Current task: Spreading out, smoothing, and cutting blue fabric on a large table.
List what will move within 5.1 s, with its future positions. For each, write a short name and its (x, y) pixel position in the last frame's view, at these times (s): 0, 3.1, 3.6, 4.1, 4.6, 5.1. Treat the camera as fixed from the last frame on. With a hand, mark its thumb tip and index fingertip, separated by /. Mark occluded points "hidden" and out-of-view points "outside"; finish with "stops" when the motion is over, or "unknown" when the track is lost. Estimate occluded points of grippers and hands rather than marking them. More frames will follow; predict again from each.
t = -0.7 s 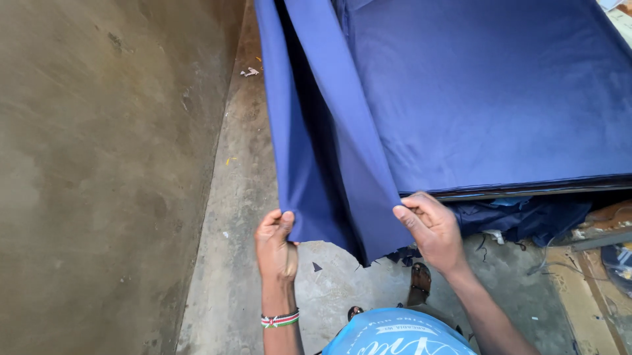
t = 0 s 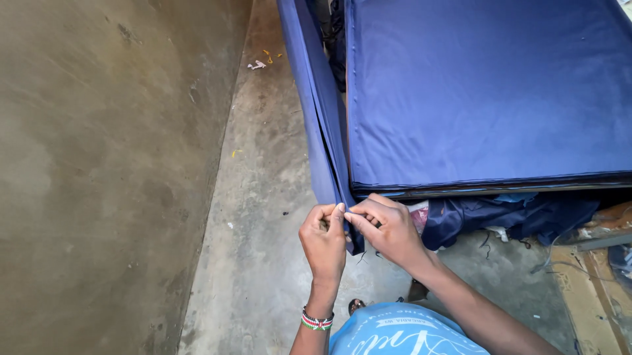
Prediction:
blue fabric sheet: (321, 118) (218, 115) (437, 77) (466, 52) (465, 55) (468, 72)
left hand: (340, 206)/(343, 207) (29, 230)/(27, 244) (261, 193)/(262, 192) (315, 167)/(315, 169) (335, 170)/(329, 172) (341, 179)/(338, 181)
right hand: (350, 214)/(348, 213) (411, 197)/(409, 202) outside outside outside outside

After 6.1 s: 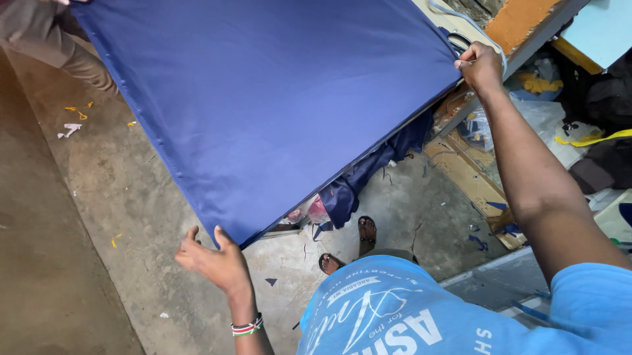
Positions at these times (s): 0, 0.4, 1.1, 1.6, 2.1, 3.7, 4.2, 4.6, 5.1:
blue fabric sheet: (267, 84) (269, 80) (272, 3) outside (274, 4) (286, 72) (281, 57) (274, 62) (268, 54)
left hand: (217, 231)/(199, 229) (345, 159)/(336, 146) (455, 85)/(434, 43) (451, 98)/(428, 54) (461, 81)/(438, 58) (230, 198)/(202, 211) (222, 244)/(217, 252) (226, 237)/(221, 247) (227, 239)/(222, 249)
right hand: (457, 63)/(462, 64) (460, 60)/(465, 61) (448, 55)/(445, 43) (414, 36)/(414, 23) outside unknown

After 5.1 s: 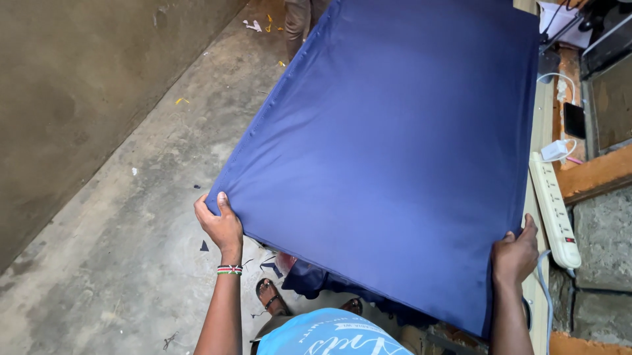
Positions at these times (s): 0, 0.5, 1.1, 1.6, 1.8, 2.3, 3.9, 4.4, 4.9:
blue fabric sheet: (395, 143) (388, 150) (375, 136) (370, 128) (378, 128) (382, 126) (407, 120) (433, 123) (394, 139)
left hand: (219, 196)/(209, 196) (222, 192)/(210, 194) (244, 182)/(227, 178) unknown
right hand: (511, 236)/(528, 216) (512, 234)/(538, 220) (466, 233)/(480, 221) (468, 236)/(484, 223) (467, 237)/(483, 224) (467, 238)/(482, 225) (481, 277)/(484, 263) (491, 281)/(490, 270) (485, 282)/(484, 270)

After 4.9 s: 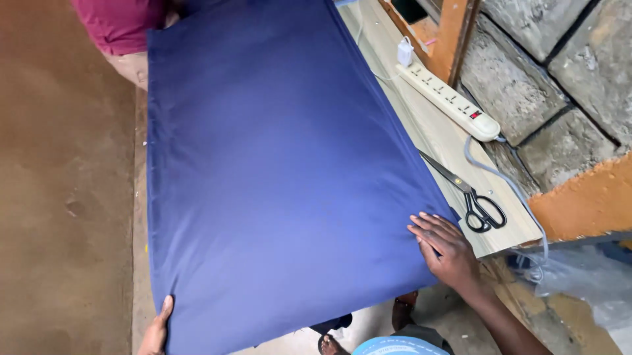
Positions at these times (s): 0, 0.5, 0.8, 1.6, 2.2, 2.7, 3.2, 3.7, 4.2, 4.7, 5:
blue fabric sheet: hidden hidden hidden hidden hidden (144, 115) (144, 115) (144, 115) (144, 115) outside outside
right hand: (418, 237)/(408, 229) (386, 259)/(381, 243) (279, 340)/(270, 324) outside outside outside outside outside outside outside outside

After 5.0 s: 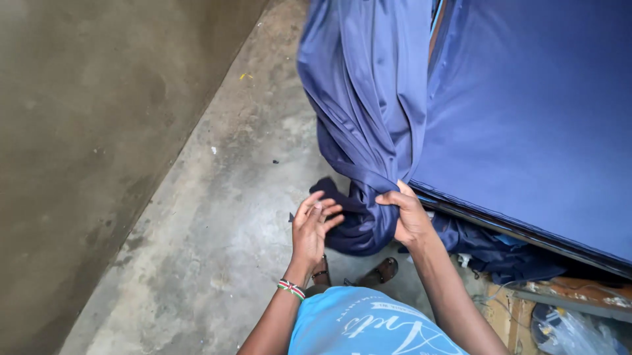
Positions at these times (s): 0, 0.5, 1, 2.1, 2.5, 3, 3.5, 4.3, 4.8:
blue fabric sheet: (365, 113) (368, 131) (340, 133) (370, 128) (348, 90) (367, 71) (379, 95) (360, 90) (331, 95)
left hand: (325, 205)/(329, 195) (357, 205)/(359, 218) (246, 160)/(257, 183) (301, 201)/(309, 206) (310, 212)/(319, 204) (370, 220)/(363, 225) (355, 152)/(354, 166) (316, 138)/(322, 136) (232, 141)/(231, 128)
right hand: (375, 199)/(372, 178) (378, 197)/(369, 183) (443, 207)/(441, 196) (332, 269)/(333, 271) (350, 238)/(344, 236) (350, 229)/(357, 236) (357, 242)/(368, 252) (360, 207)/(354, 208) (387, 186)/(384, 173)

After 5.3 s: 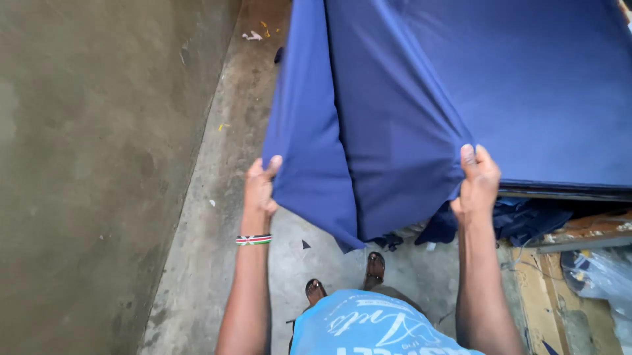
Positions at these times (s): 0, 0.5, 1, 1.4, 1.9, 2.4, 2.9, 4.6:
blue fabric sheet: (360, 123) (327, 109) (319, 95) (323, 81) (329, 81) (327, 93) (320, 107) (162, 96)
left hand: (283, 159)/(281, 157) (326, 138)/(323, 137) (334, 147)/(330, 147) (322, 154)/(321, 153) (324, 153)/(328, 149) (322, 171)/(327, 168) (322, 180)/(327, 177) unknown
right hand: (457, 153)/(456, 159) (361, 146)/(361, 152) (334, 169)/(344, 166) (332, 174)/(335, 172) (335, 162)/(336, 159) (335, 176)/(330, 176) (333, 191)/(327, 187) (319, 217)/(315, 221)

